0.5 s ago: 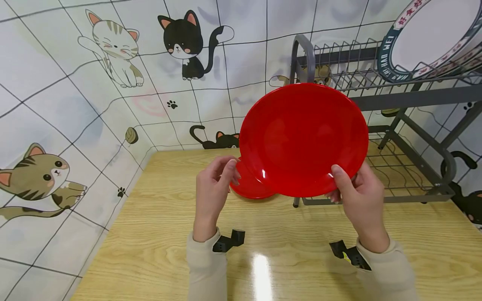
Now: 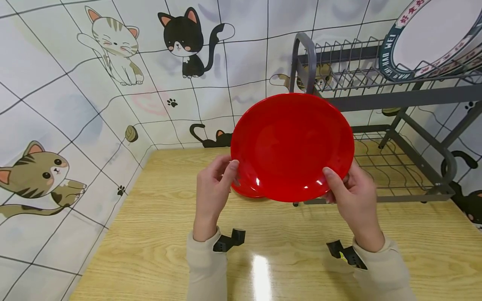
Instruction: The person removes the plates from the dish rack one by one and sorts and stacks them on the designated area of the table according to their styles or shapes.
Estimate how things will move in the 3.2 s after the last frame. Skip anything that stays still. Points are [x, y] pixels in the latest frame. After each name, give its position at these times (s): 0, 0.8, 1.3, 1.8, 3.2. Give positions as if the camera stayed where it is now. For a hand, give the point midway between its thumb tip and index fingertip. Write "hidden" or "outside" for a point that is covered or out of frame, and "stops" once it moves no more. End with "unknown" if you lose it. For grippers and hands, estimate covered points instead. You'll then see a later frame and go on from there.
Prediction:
red plate: [292, 148] [275, 158] [274, 159] [273, 157] [256, 158]
right hand: [330, 171] [315, 173] [313, 171] [315, 169] [380, 132]

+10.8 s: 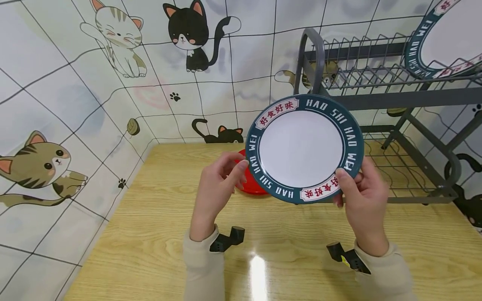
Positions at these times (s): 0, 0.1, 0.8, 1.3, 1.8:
white plate with teal lettered rim: [303, 149] [299, 152] [280, 160] [275, 161] [260, 159]
left hand: [249, 162] [250, 162] [245, 168] [242, 165] [230, 162]
right hand: [345, 165] [340, 166] [320, 170] [315, 170] [331, 162]

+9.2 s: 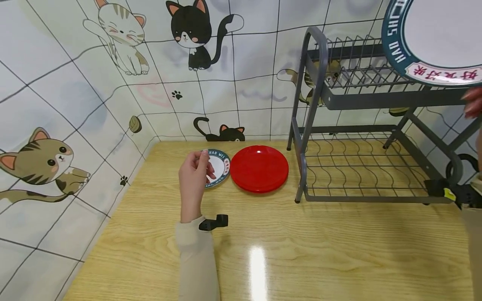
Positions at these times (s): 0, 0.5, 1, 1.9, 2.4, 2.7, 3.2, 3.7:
white plate with teal lettered rim: hidden [427, 44] [379, 92] [306, 138] [288, 152] [286, 154] [282, 155] [277, 158]
left hand: [210, 154] [207, 152] [228, 156] [245, 158] [251, 161] [250, 165] [248, 167] [246, 165]

